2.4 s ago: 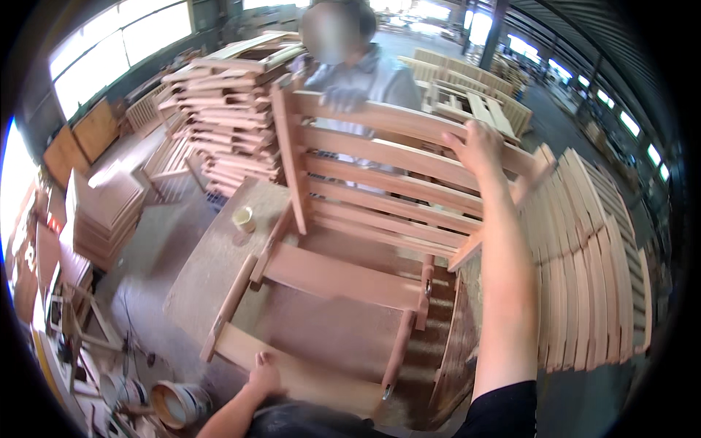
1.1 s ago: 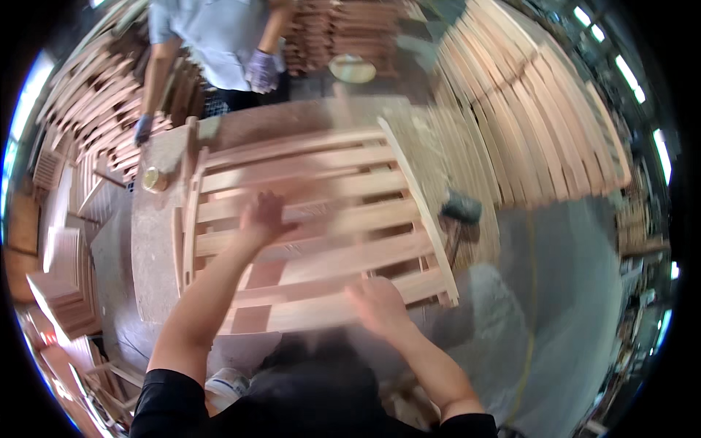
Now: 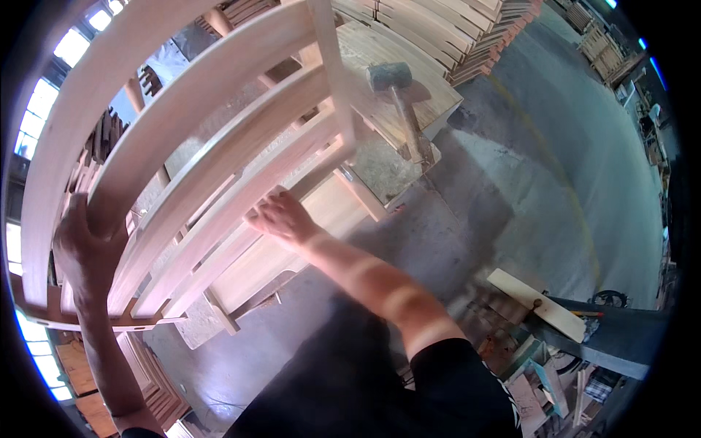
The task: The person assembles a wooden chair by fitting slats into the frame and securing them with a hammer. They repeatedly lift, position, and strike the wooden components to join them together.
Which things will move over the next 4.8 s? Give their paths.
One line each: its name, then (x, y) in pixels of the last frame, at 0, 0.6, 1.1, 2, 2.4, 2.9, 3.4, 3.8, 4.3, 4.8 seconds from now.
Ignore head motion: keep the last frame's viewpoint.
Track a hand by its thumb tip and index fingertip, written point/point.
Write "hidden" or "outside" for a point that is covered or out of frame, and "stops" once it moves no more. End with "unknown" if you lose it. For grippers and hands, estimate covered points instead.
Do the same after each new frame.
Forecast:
slatted wooden chair panel: (203, 170) (218, 169) (220, 174) (204, 222) (205, 222) (207, 228) (218, 209) (219, 194) (212, 175) (203, 197)
rubber mallet with wooden handle: (401, 101) (401, 101) (401, 101) (401, 101) (401, 101) (401, 101) (401, 101) (399, 97) (388, 102) (443, 3)
left hand: (112, 218)/(93, 199) (150, 242)/(136, 224) (154, 252)/(139, 235) (172, 257)/(154, 239) (169, 256)/(152, 238) (172, 258)/(155, 244) (170, 254)/(156, 238) (188, 250)/(161, 228) (267, 183)/(222, 164) (274, 154)/(233, 150)
right hand: (268, 219)/(260, 210) (274, 223)/(271, 221) (271, 224)/(272, 224) (283, 228)/(287, 228) (284, 227)/(284, 228) (285, 228)/(284, 230) (284, 238)/(273, 226) (406, 150)/(413, 135) (383, 109)/(385, 114) (448, 19)/(454, 14)

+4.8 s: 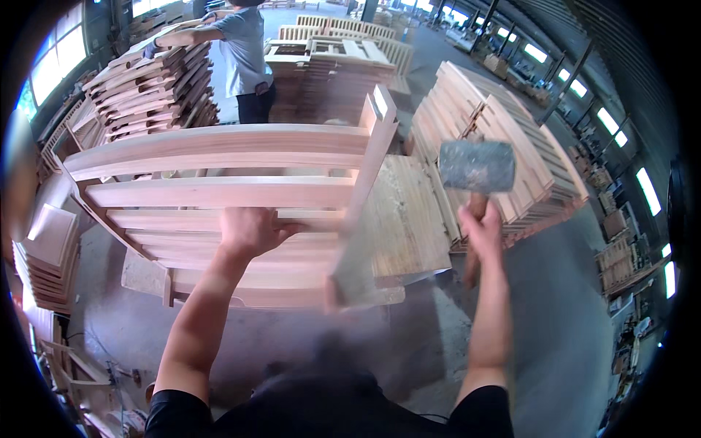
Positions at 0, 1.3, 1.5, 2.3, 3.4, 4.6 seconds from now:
slatted wooden chair panel: (241, 214) (222, 220) (228, 220) (217, 215) (252, 214) (224, 221)
rubber mallet with wooden handle: (478, 192) (554, 98) (568, 76) (574, 120) (311, 299) (530, 65)
left hand: (298, 226)/(278, 204) (296, 224)/(273, 219) (306, 229)/(286, 210) (290, 225)/(276, 213) (251, 232)/(239, 207) (277, 219)/(276, 209)

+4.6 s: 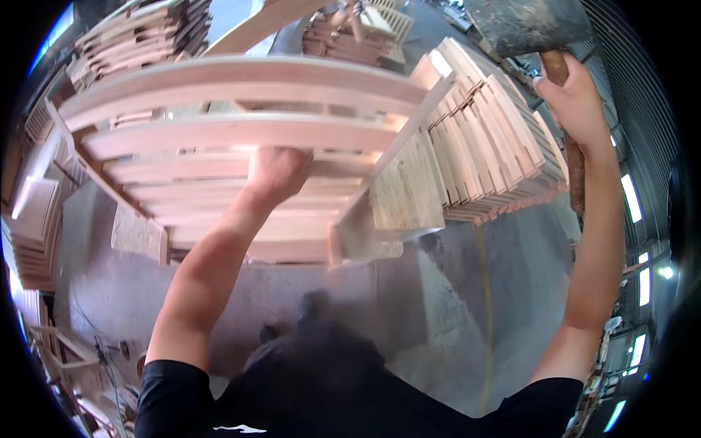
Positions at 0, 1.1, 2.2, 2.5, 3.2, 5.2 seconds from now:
slatted wooden chair panel: (246, 162) (250, 162) (238, 163) (250, 162) (252, 165) (264, 161)
rubber mallet with wooden handle: (550, 60) (574, 38) (581, 52) (582, 56) (517, 60) (637, 87)
right hand: (541, 84)/(542, 75) (561, 62)/(565, 55) unknown

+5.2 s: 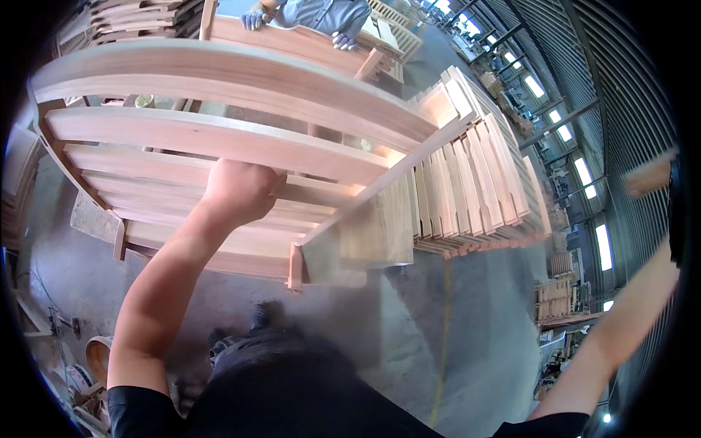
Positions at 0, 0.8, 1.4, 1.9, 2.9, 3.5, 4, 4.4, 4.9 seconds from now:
slatted wooden chair panel: (230, 170) (201, 168) (150, 158) (122, 161) (124, 131) (112, 137) (108, 145) (110, 137) (133, 145)
rubber mallet with wooden handle: (655, 173) (515, 169) (381, 9) (390, 40) hidden hidden hidden hidden hidden
left hand: (271, 188)/(276, 177) (275, 185)/(273, 164) (228, 233)/(234, 193) unknown
right hand: (601, 128)/(602, 111) (494, 179)/(496, 171) (355, 28)/(367, 21) (348, 42)/(387, 37) unknown

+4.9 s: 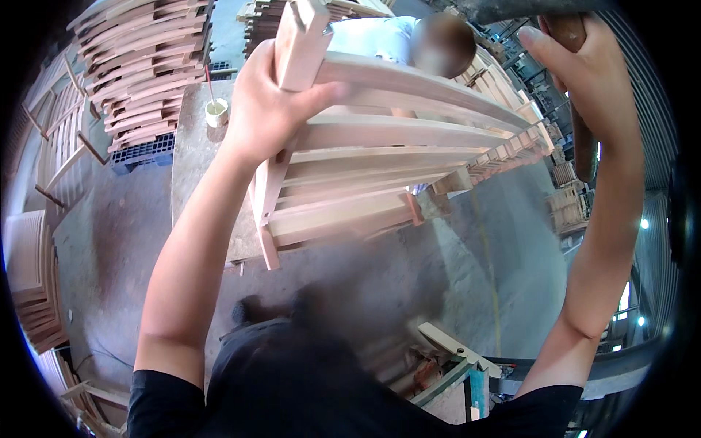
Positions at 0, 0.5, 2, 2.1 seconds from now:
slatted wooden chair panel: (378, 140) (349, 140) (415, 138) (418, 137)
rubber mallet with wooden handle: (561, 27) outside hidden hidden
left hand: (330, 89)/(289, 58) (336, 84)/(290, 57) (474, 117)/(472, 99) (473, 117)/(473, 99)
right hand: outside (427, 36)/outside unknown

